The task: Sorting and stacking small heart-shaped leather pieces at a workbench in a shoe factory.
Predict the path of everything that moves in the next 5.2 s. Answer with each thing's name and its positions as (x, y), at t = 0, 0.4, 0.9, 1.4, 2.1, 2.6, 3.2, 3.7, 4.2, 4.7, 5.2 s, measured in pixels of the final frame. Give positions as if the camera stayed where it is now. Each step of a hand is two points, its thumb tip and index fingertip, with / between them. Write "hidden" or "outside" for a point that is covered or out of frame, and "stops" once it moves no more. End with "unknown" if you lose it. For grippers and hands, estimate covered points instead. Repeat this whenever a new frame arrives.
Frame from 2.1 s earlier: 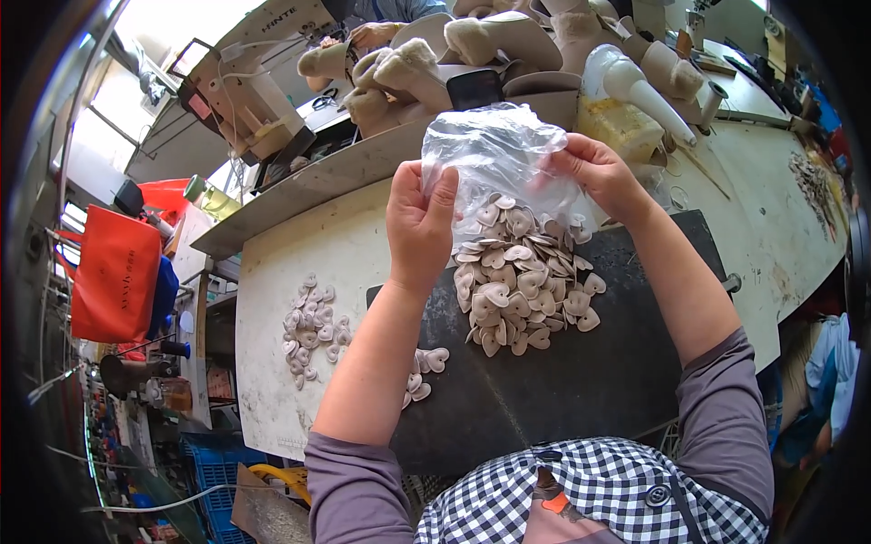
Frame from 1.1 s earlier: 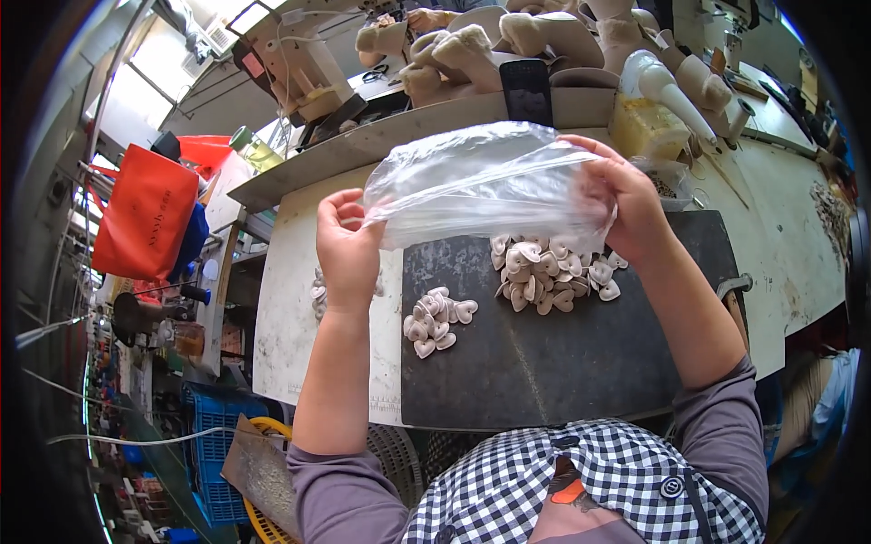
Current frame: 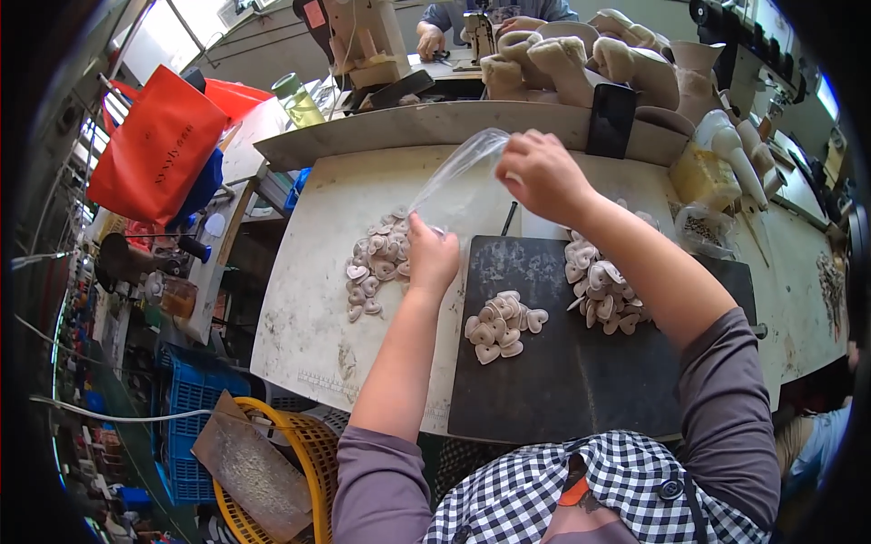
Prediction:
clear plastic bag: (465, 184) (471, 189) (443, 239) stops
bunch of leather hearts: (502, 326) (502, 326) (486, 335) (487, 335) (483, 360) (483, 378) (497, 386) (477, 356) (497, 336) (485, 357) (467, 363)
left hand: (450, 233)/(410, 213) (447, 250)/(433, 221) (455, 318)/(451, 293) (486, 341)/(461, 321) (468, 351)/(465, 343) (493, 392)/(480, 358) (495, 386)/(489, 374) (456, 330)/(475, 331) (504, 328)/(500, 329) (516, 357)/(506, 330) (486, 339)/(480, 347)
right hand: (511, 185)/(505, 176) (513, 222)/(509, 220) (493, 342)/(478, 316) (499, 351)/(484, 316) (504, 358)/(493, 333) (505, 374)/(504, 367) (517, 371)/(517, 363) (520, 329)/(517, 315) (518, 337)/(518, 330) (525, 348)/(524, 336) (516, 307)/(509, 293)

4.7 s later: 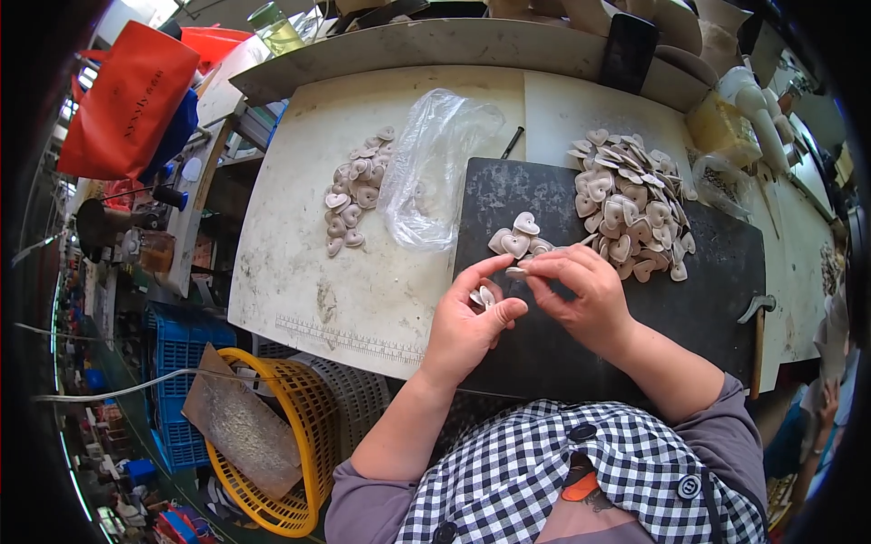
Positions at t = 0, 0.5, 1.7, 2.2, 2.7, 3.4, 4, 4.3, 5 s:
bunch of leather hearts: (483, 298) (462, 305) (481, 270) (493, 275) (483, 277) (487, 276) (494, 297) (494, 298) (510, 298)
left hand: (519, 299)/(506, 266) (485, 276)/(477, 286) (492, 249)/(492, 230) (538, 281)/(517, 259) (517, 275)/(503, 261) (530, 277)/(509, 236) (533, 294)/(509, 289) (531, 295)/(512, 288) (545, 299)/(527, 296)
right hand: (529, 289)/(528, 274) (519, 241)/(511, 225) (522, 268)/(508, 243) (541, 261)/(536, 248) (560, 263)/(553, 244) (538, 242)/(552, 231) (592, 287)/(597, 262) (591, 295)/(593, 279) (589, 265)/(585, 245)

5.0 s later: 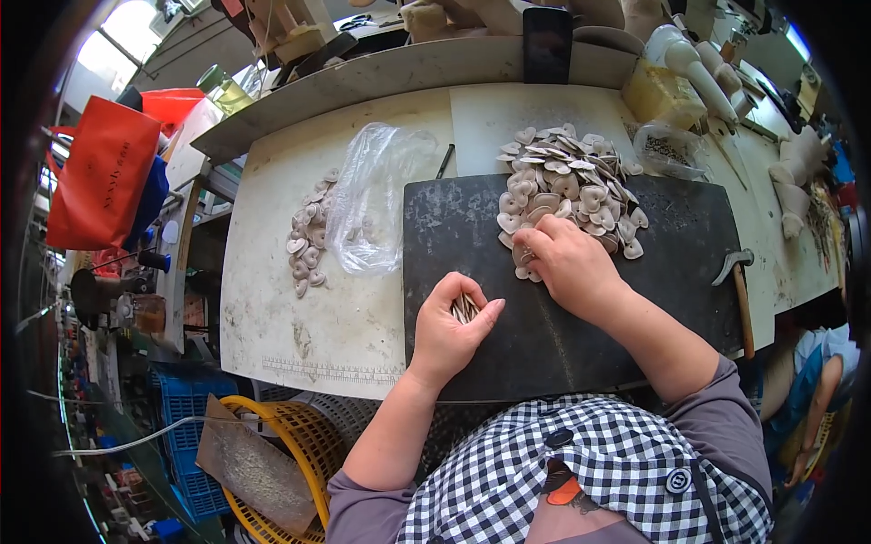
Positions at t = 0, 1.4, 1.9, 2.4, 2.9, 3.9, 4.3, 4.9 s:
clear plastic bag: (377, 196) (377, 196) (377, 196) (377, 196) (395, 155) (418, 166) stops
bunch of leather hearts: (464, 309) (475, 306) (445, 257) (409, 168) (385, 172) (389, 178) stops
bunch of leather hearts: hidden hidden hidden hidden hidden (515, 246) (517, 259) (512, 271)
left hand: (497, 304)/(479, 304) (499, 306)/(490, 269) (461, 249)/(452, 222) (410, 171)/(402, 157) (383, 141)/(382, 146) (522, 255)/(516, 234) (509, 247)/(507, 234) (512, 283)/(517, 258)
right hand: (537, 263)/(529, 244) (510, 290)/(504, 278) (507, 258)/(504, 219) (495, 239)/(488, 214) (420, 131)/(401, 133) (538, 255)/(532, 232) (544, 255)/(537, 239) (544, 240)/(535, 226)

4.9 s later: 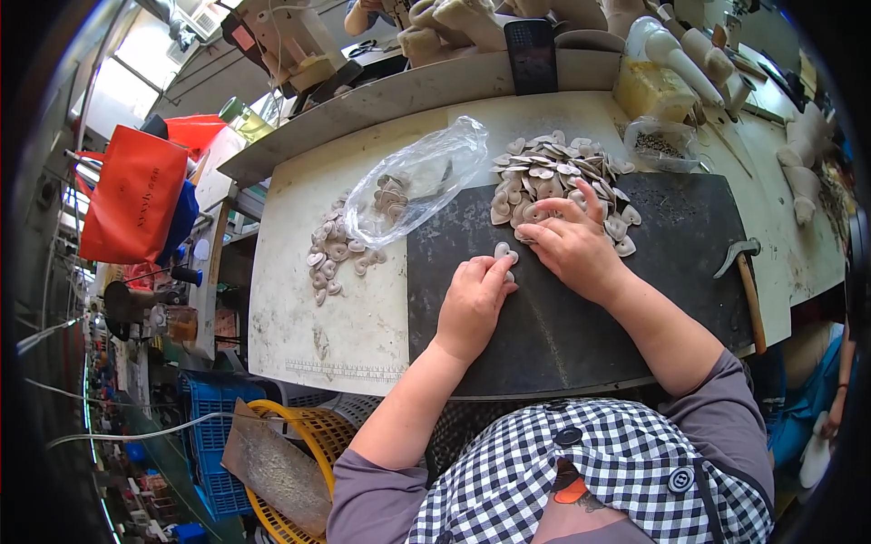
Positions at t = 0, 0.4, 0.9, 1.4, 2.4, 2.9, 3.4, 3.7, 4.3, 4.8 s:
bunch of leather hearts: (508, 275) (491, 288) (496, 289) (502, 290) (492, 301) (496, 304) (495, 304) (492, 302) (494, 309) (513, 309)
left hand: (509, 287)/(511, 262) (489, 279)/(499, 269) (520, 299)/(512, 299) (539, 287)/(530, 259) (510, 293)/(499, 288) (529, 295)/(519, 278) (517, 299)/(501, 299) (528, 300)/(513, 277) (528, 305)/(511, 300) (552, 311)/(534, 306)
right hand: (537, 244)/(526, 231) (553, 241)/(548, 216) (569, 260)/(555, 243) (559, 276)/(542, 249) (544, 269)/(537, 250) (554, 248)/(561, 241) (570, 263)/(562, 244) (559, 269)/(551, 251) (585, 304)/(585, 274) (602, 294)/(607, 262)

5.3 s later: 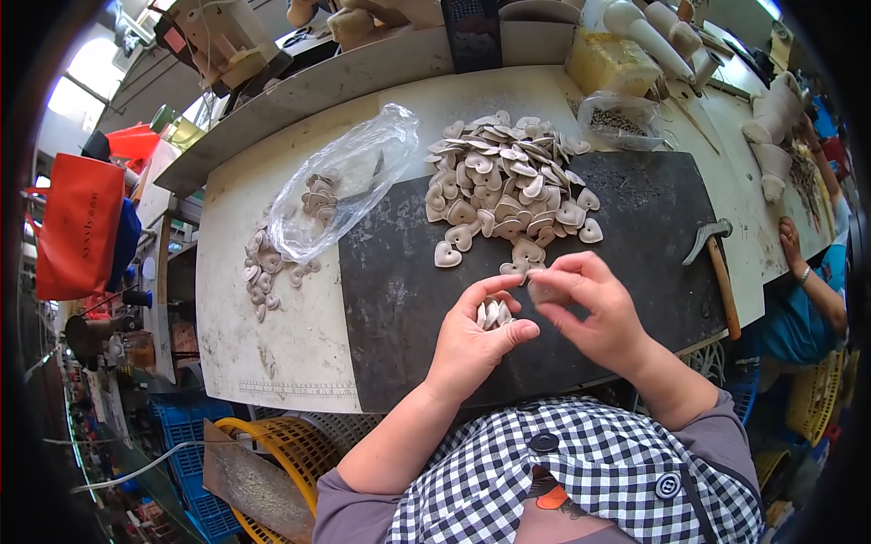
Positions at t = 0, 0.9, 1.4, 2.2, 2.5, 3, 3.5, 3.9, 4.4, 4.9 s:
bunch of leather hearts: (493, 316) (474, 324) (478, 321) (488, 327) (500, 326) (482, 328) (473, 320) (479, 324) (349, 168) (350, 180)
left hand: (536, 316)/(520, 292) (505, 316)/(492, 309) (515, 313)/(501, 305) (527, 327)/(513, 308) (531, 329)/(521, 306) (503, 320)/(495, 314) (497, 320)/(484, 309) (505, 327)/(483, 268) (366, 171)/(350, 155) (411, 202)/(401, 187)
right hand: (549, 306)/(539, 273) (541, 276)/(539, 261) (535, 269)/(541, 256) (568, 312)/(573, 299) (546, 321)/(548, 305) (554, 259)/(555, 249) (525, 240)/(523, 214) (519, 282)/(516, 260) (513, 281)/(500, 260) (552, 234)/(551, 216)

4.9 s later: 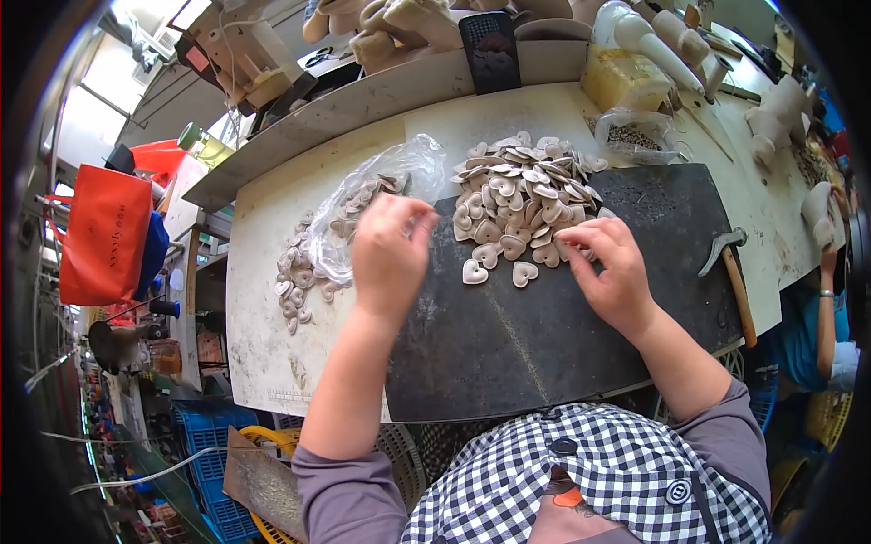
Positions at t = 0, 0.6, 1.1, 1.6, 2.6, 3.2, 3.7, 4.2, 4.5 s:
bunch of leather hearts: hidden (484, 279) (463, 311) (460, 319) (488, 326) (508, 312) (505, 306) (498, 317) (505, 307)
left hand: (436, 223)/(427, 210) (490, 271)/(471, 268) (445, 272)/(472, 282) (444, 277)/(475, 289) (510, 318)/(496, 307) (544, 314)/(527, 311) (549, 313)/(535, 284) (532, 309)/(519, 302) (545, 304)/(532, 276)
right hand: (570, 251)/(569, 234) (529, 284)/(534, 269) (528, 287)/(530, 274) (521, 273)/(522, 264) (553, 272)/(559, 254) (563, 290)/(554, 272) (574, 270)/(570, 254) (548, 249)/(546, 231) (568, 274)/(562, 261)

